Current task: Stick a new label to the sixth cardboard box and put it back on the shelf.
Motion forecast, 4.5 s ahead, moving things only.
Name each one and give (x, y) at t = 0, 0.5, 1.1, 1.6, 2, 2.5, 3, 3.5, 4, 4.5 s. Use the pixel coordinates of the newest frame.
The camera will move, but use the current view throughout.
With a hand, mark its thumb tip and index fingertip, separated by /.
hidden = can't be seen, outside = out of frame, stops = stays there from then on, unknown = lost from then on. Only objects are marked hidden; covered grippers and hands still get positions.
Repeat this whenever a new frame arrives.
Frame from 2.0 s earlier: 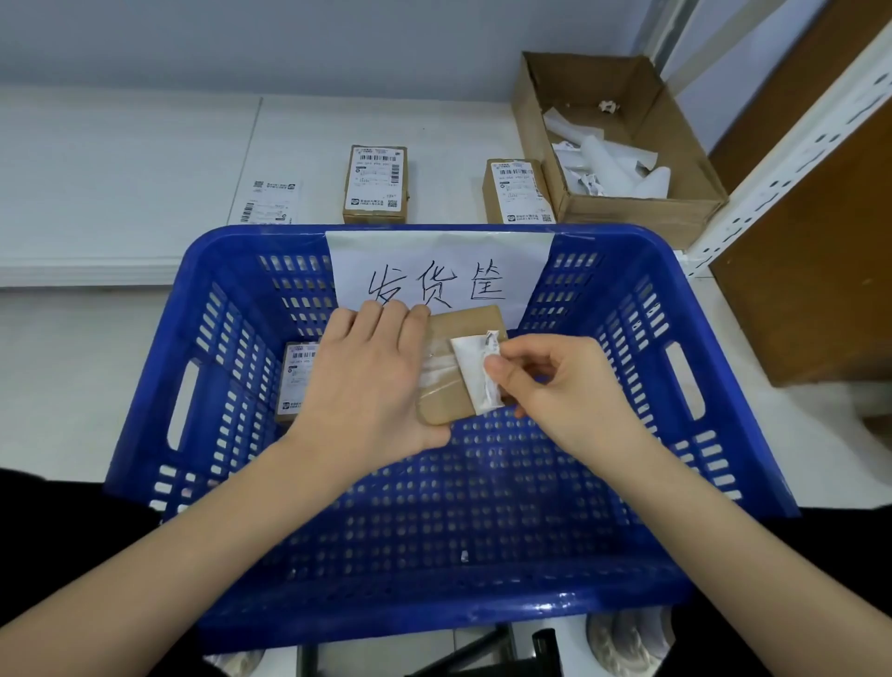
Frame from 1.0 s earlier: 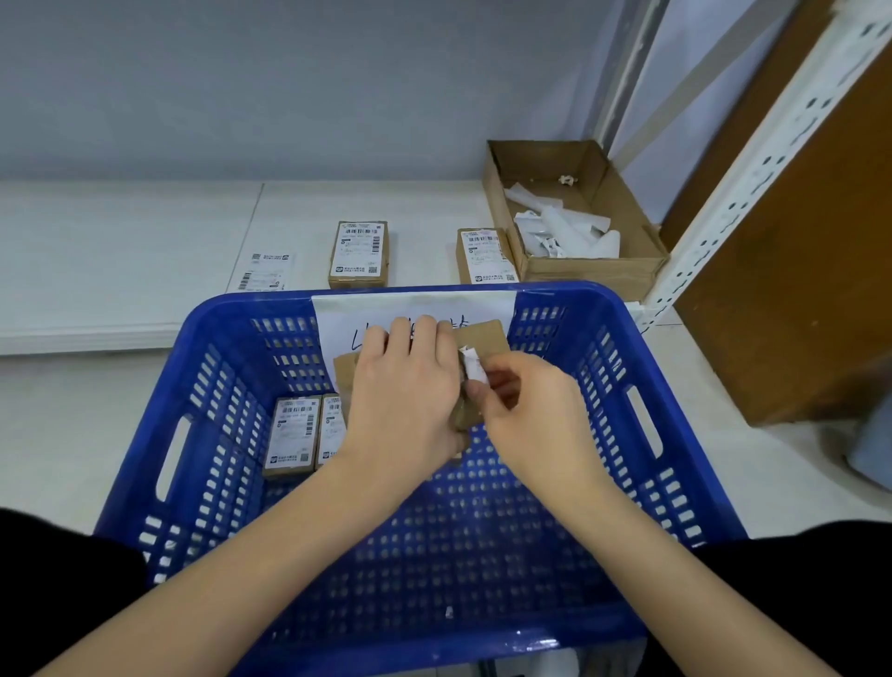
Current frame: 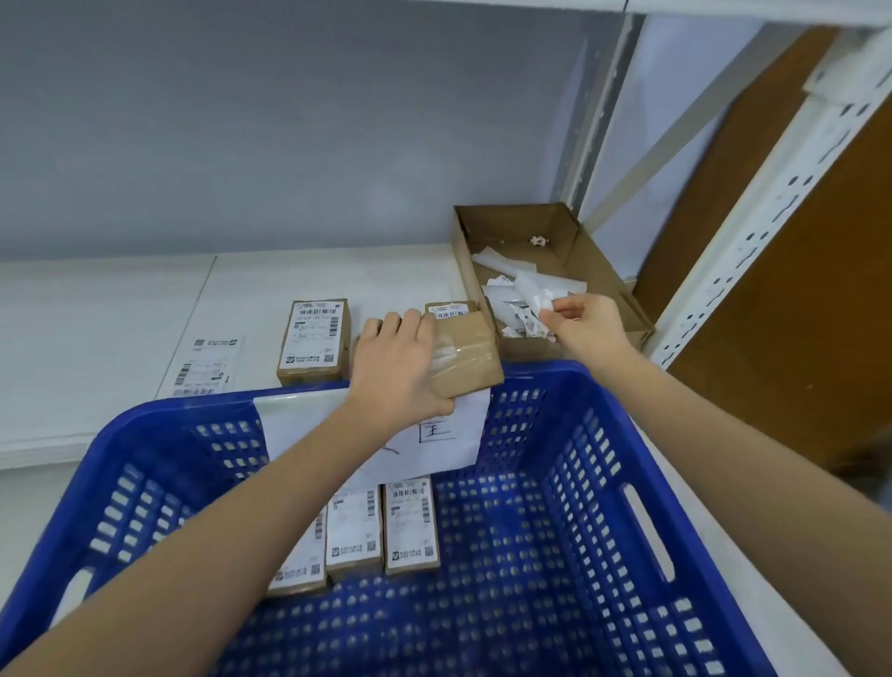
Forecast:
small taped cardboard box: (439, 357) (415, 337) (379, 348) (272, 361) (230, 319) (224, 314) (247, 288) (321, 441) (369, 581) (401, 555)
white printed shipping label: (205, 368) (205, 368) (205, 368) (205, 368) (205, 368) (198, 364) (145, 284) (256, 385) (327, 498) (280, 534)
left hand: (458, 394)/(433, 311) (428, 380)/(409, 314) (377, 394)/(369, 314) (242, 394)/(255, 295) (177, 381)/(144, 373) (199, 386)/(163, 374) (147, 307)/(144, 313) (239, 427)/(264, 422) (292, 542)/(318, 524) (233, 518)/(239, 513)
right hand: (541, 309)/(549, 305) (525, 305)/(530, 299) (382, 401)/(379, 293) (281, 409)/(258, 324) (214, 353)/(243, 294) (201, 341)/(239, 292) (219, 318)/(273, 269) (242, 484)/(349, 382) (399, 528)/(394, 491) (417, 504)/(386, 510)

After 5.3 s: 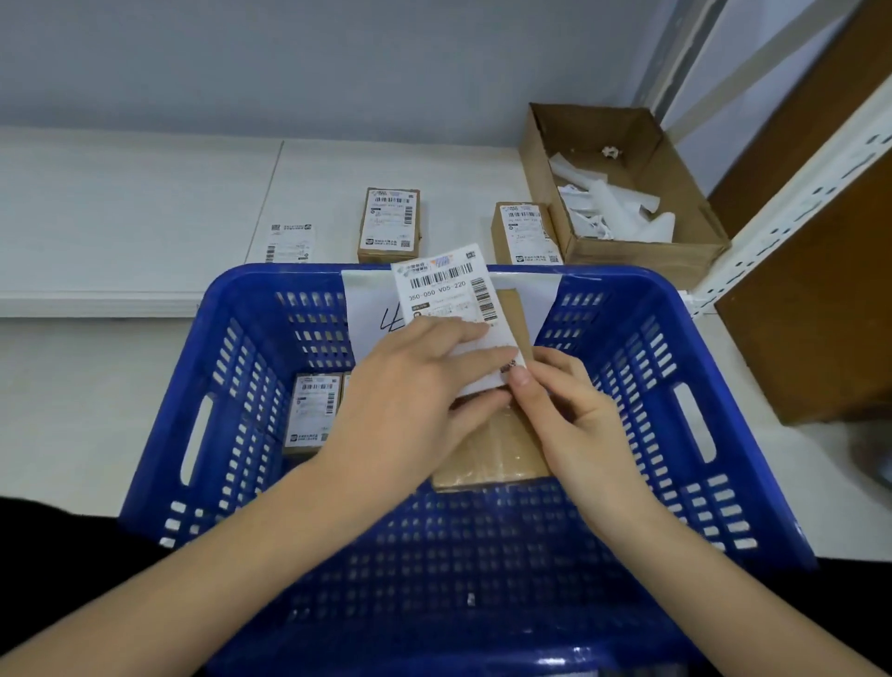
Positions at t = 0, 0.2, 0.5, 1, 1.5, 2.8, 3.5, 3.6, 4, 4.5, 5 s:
white printed shipping label: (457, 315) (454, 301) (452, 293) (445, 297) (446, 298) (443, 302) (442, 304) (443, 304) (439, 307) (439, 294) (439, 307)
left hand: (506, 391)/(503, 358) (488, 373)/(500, 348) (476, 366)/(487, 342) (481, 373)/(484, 351) (482, 375)/(485, 353) (480, 375)/(483, 360) (479, 375)/(481, 362) (480, 377)/(483, 362) (477, 371)/(472, 369) (425, 307)/(425, 337) (474, 372)/(465, 359)
right hand: (514, 377)/(491, 360) (503, 377)/(478, 360) (504, 376)/(483, 355) (497, 381)/(480, 363) (500, 378)/(480, 363) (498, 382)/(475, 369) (495, 380)/(472, 366) (495, 383)/(473, 367) (490, 386)/(468, 373) (495, 376)/(476, 376) (482, 383)/(479, 378)

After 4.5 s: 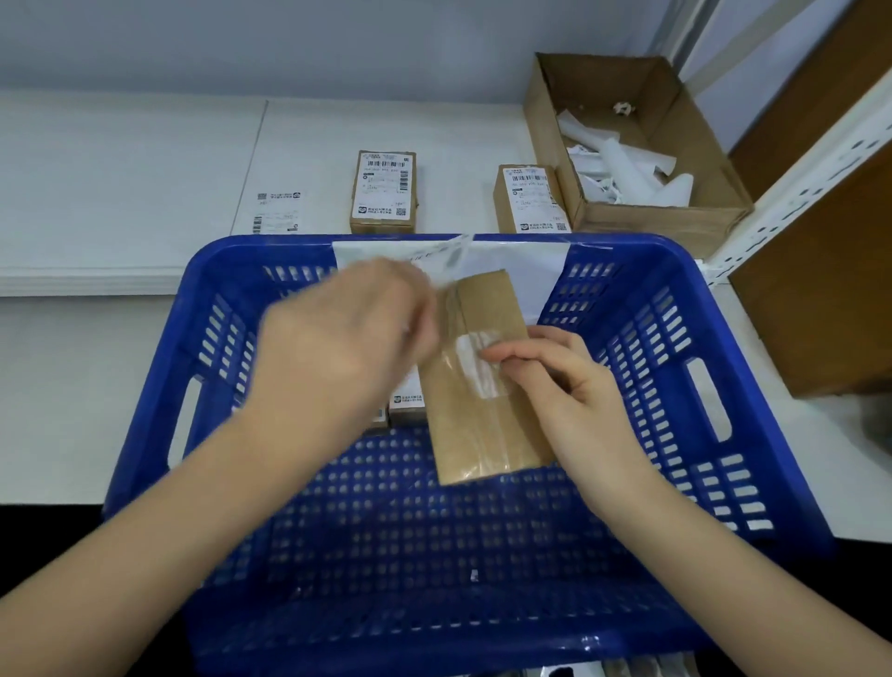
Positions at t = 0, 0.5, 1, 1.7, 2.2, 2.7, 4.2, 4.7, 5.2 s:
small taped cardboard box: (481, 377) (486, 386) (486, 390) (488, 395) (486, 393) (496, 394) (544, 383) (553, 367) (526, 347)
white printed shipping label: (435, 265) (435, 281) (434, 283) (435, 290) (433, 285) (441, 281) (401, 310) (371, 207) (499, 301)
translucent label backing paper: hidden hidden hidden hidden hidden (465, 349) (509, 352) (531, 312) (558, 261)
left hand: (419, 281)/(419, 314) (475, 353)/(465, 338) (480, 360)/(470, 344) (481, 369)/(473, 357) (488, 351)/(474, 357) (429, 320)/(421, 333) (366, 305)/(356, 298) (313, 233)/(309, 237) (484, 332)/(473, 322)
right hand: (498, 357)/(478, 357) (484, 365)/(480, 360) (485, 374)/(478, 366) (487, 376)/(477, 373) (485, 374)/(478, 366) (494, 376)/(488, 372) (546, 354)/(544, 352) (563, 333)/(564, 326) (545, 308)/(543, 299)

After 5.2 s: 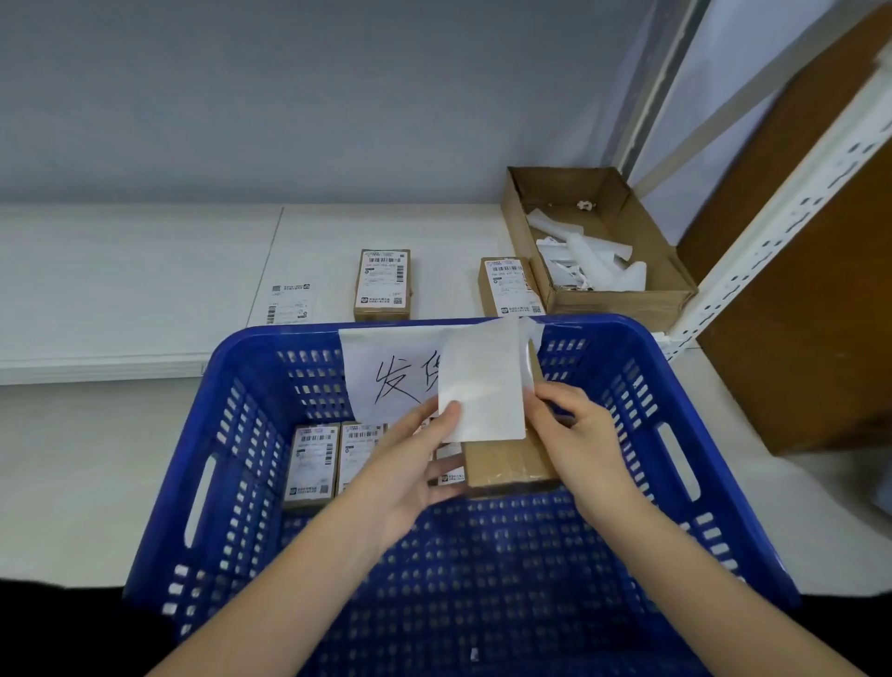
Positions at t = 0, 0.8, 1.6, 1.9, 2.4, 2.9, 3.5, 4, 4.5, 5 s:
small taped cardboard box: (505, 422) (540, 284) (528, 244) (531, 259) (505, 344) (480, 430) (476, 397) (485, 406) (476, 415) (485, 389)
white printed shipping label: (481, 382) (544, 262) (532, 232) (534, 245) (502, 322) (432, 395) (454, 373) (473, 395) (448, 430) (435, 468)
translucent label backing paper: (527, 349) (597, 260) (601, 267) (588, 255) (589, 265) stops
left hand: (468, 410)/(461, 399) (518, 279)/(497, 260) (512, 237)/(494, 220) (515, 254)/(496, 234) (477, 336)/(469, 319) (404, 391)/(415, 388) (428, 397)/(435, 427) (424, 368)/(415, 367) (439, 410)/(432, 420) (435, 461)/(421, 475)
right hand: (519, 388)/(515, 382) (612, 263)/(611, 256) (618, 264)/(620, 253) (616, 241)/(614, 230) (552, 332)/(541, 319) (513, 419)/(501, 390) (463, 384)/(463, 385) (491, 408)/(484, 412) (492, 447)/(463, 431) (510, 436)/(503, 433)

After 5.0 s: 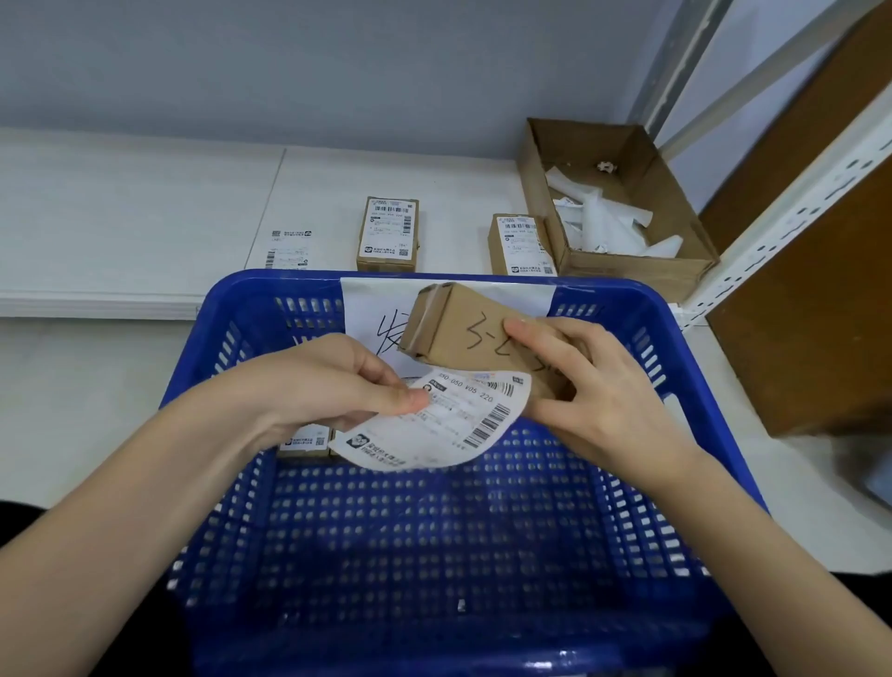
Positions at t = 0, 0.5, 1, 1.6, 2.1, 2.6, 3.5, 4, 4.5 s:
small taped cardboard box: (495, 342) (544, 323) (463, 377) (451, 381) (447, 377) (427, 400) (430, 399) (441, 388) (481, 333)
white printed shipping label: (439, 416) (426, 395) (456, 376) (449, 384) (447, 381) (429, 402) (437, 402) (448, 388) (481, 333)
left hand: (441, 408)/(423, 424) (400, 370)/(398, 382) (426, 362)/(432, 375) (422, 368)/(424, 374) (424, 361)/(420, 372) (386, 390)/(357, 402) (466, 379)/(466, 316) (460, 364)/(438, 304) (462, 350)/(443, 293)
right hand: (517, 392)/(511, 387) (547, 356)/(544, 322) (503, 377)/(496, 339) (481, 397)/(487, 349) (467, 415)/(492, 341) (446, 434)/(441, 411) (455, 429)/(480, 391) (466, 414)/(494, 375) (503, 363)/(530, 303)

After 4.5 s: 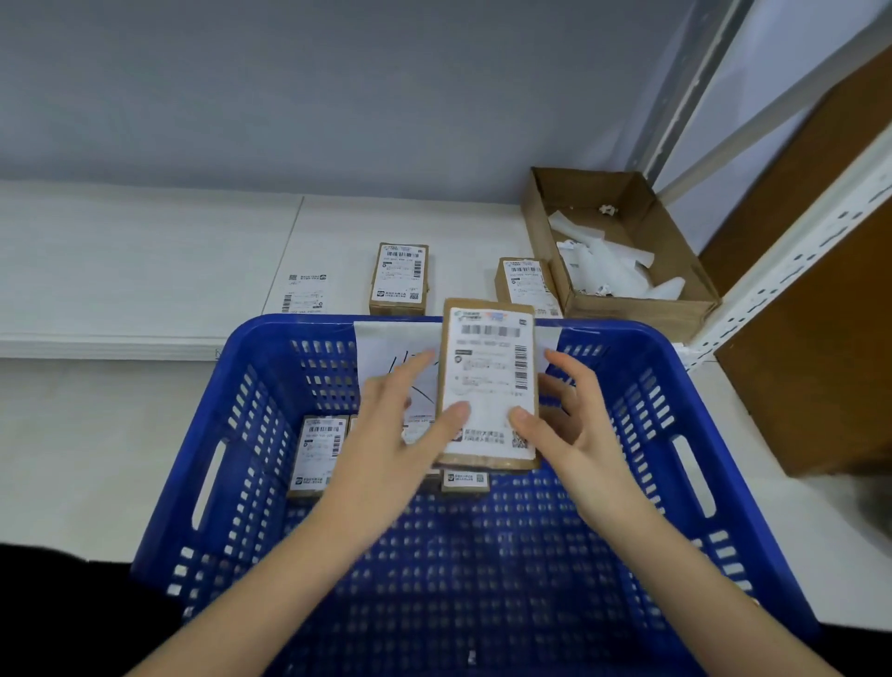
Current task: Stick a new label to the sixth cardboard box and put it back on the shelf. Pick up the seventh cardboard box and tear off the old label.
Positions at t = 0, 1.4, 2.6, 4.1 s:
small taped cardboard box: (489, 384) (351, 259) (365, 245) (517, 452)
white printed shipping label: (489, 384) (353, 247) (368, 234) (518, 448)
small labeled cardboard box: (400, 278) (397, 274) (459, 246) (562, 457)
left hand: (471, 403)/(452, 347) (392, 287)/(312, 222) (398, 273)/(338, 214) (545, 468)/(494, 430)
right hand: (510, 411)/(536, 352) (412, 269)/(413, 259) (424, 263)/(460, 217) (543, 478)/(562, 443)

